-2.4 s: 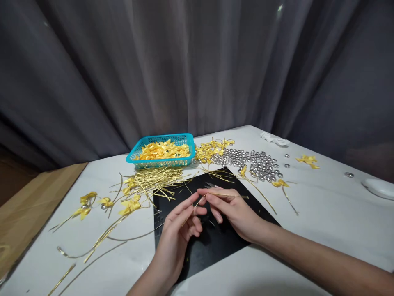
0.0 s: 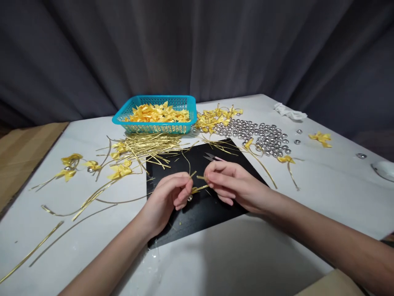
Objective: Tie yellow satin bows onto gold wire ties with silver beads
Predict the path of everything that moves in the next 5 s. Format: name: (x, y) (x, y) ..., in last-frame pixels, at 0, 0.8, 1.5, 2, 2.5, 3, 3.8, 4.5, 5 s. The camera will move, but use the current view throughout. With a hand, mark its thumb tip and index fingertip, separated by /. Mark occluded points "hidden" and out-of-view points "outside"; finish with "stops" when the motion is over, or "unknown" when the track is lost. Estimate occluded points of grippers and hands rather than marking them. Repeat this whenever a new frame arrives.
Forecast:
gold wire tie: (200, 183) (201, 190) (203, 195) (202, 195) (202, 194) (201, 193) (201, 194) (203, 202) (203, 201)
left hand: (191, 178)/(185, 194) (197, 190)/(200, 205) (201, 192)/(205, 209) (201, 192)/(204, 209) (203, 194)/(203, 210) (198, 189)/(197, 205) (201, 193)/(199, 209) (192, 196)/(187, 196) (205, 197)/(197, 194)
right hand: (207, 173)/(209, 179) (202, 188)/(210, 188) (200, 193)/(210, 192) (198, 193)/(208, 193) (198, 190)/(208, 192) (200, 190)/(205, 192) (195, 198)/(203, 195) (207, 205)/(211, 207) (207, 196)/(209, 200)

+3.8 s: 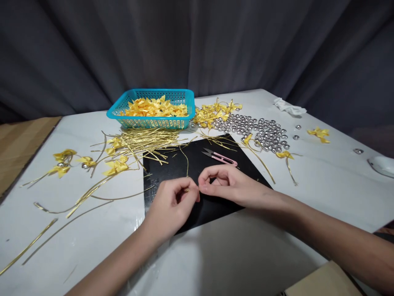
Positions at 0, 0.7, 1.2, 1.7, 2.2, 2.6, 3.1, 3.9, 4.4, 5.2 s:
yellow satin bow with silver bead and thread: hidden (187, 189) (197, 190) (199, 183) (199, 188) (201, 189) (199, 191) (200, 195) stops
gold wire tie: (199, 190) (201, 198) (201, 197) (205, 193) (202, 195) (203, 196) (205, 197) (207, 201) (211, 204) (208, 207)
left hand: (199, 188)/(197, 204) (190, 192)/(184, 192) (203, 193)/(195, 190) (203, 185)/(202, 183) (202, 185)/(200, 187) (202, 185)/(202, 188) (209, 192)/(201, 192) (204, 197)/(200, 196) (203, 198)/(200, 196) (206, 202)/(203, 207)
right hand: (193, 193)/(202, 190) (205, 200)/(209, 202) (206, 191)/(207, 195) (203, 183)/(206, 187) (202, 186)/(203, 187) (204, 187)/(204, 188) (205, 190)/(204, 193) (207, 193)/(206, 195) (205, 192)/(206, 197) (205, 196)/(209, 201)

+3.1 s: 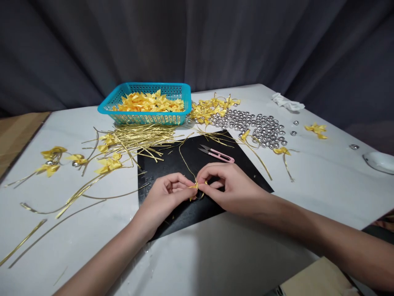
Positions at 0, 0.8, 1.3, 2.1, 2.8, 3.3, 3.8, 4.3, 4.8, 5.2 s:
yellow satin bow with silver bead and thread: (195, 188) (195, 193) (193, 194) (195, 195) (198, 194) (187, 173) (183, 170) (185, 171) (187, 173) (188, 175)
gold wire tie: (201, 195) (203, 199) (206, 202) (204, 205) (205, 204) (194, 182) (192, 179) (195, 181) (194, 190) (198, 190)
left hand: (204, 190)/(196, 189) (200, 194)/(195, 194) (198, 196)/(196, 194) (201, 200)/(199, 205) (198, 198)/(197, 203) (184, 174)/(184, 181) (183, 172)/(181, 177) (184, 174)/(184, 182) (186, 176)/(187, 183) (187, 179)/(188, 186)
right hand: (201, 187)/(200, 190) (202, 190)/(202, 193) (201, 190)/(201, 195) (201, 194)/(204, 199) (203, 178)/(204, 185) unknown

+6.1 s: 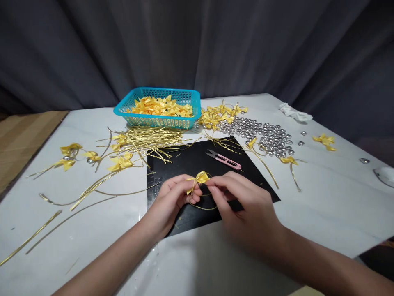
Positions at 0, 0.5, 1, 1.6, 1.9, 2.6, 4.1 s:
yellow satin bow with silver bead and thread: (200, 178) (200, 179) (200, 181) (199, 182) (199, 182) (199, 182) (207, 190)
gold wire tie: (206, 194) (206, 195) (206, 195) (203, 199) (204, 199) (205, 200) (214, 209)
left hand: (198, 181)/(200, 189) (199, 182)/(200, 190) (199, 184)/(199, 192) (198, 187)/(196, 197) (198, 187)/(196, 195) (201, 186)/(198, 196) (205, 191)/(202, 203)
right hand: (214, 186)/(206, 187) (215, 187)/(205, 188) (214, 187)/(203, 189) (212, 190)/(202, 196) (213, 189)/(200, 194) (215, 187)/(204, 192) (283, 154)/(274, 160)

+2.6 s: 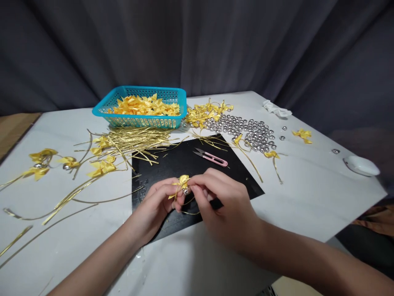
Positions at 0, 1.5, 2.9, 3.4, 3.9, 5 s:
yellow satin bow with silver bead and thread: (182, 183) (192, 189) (181, 180) (180, 179) (184, 181) (183, 182)
gold wire tie: (189, 200) (199, 208) (187, 198) stops
left hand: (185, 187)/(181, 197) (190, 190)/(186, 204) (180, 180)/(179, 192) (180, 180)/(179, 192) (182, 182)/(182, 194) (182, 185)/(180, 198)
right hand: (198, 186)/(187, 192) (257, 150)/(249, 156) (302, 206)/(294, 208) (195, 230)/(192, 246) (192, 189)/(194, 199) (193, 191)/(192, 198)

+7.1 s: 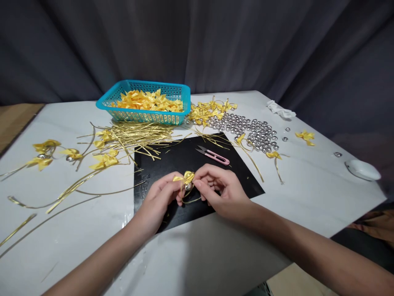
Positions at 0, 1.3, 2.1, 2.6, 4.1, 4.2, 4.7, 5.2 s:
yellow satin bow with silver bead and thread: (187, 179) (193, 191) (192, 183) stops
gold wire tie: (188, 194) (192, 201) (194, 194) stops
left hand: (184, 181)/(182, 193) (193, 186)/(189, 203) (191, 182)/(187, 196) stops
right hand: (194, 183)/(194, 187) (190, 175)/(190, 177) (205, 191)/(210, 200) (207, 189)/(209, 198) (201, 192)/(202, 199) stops

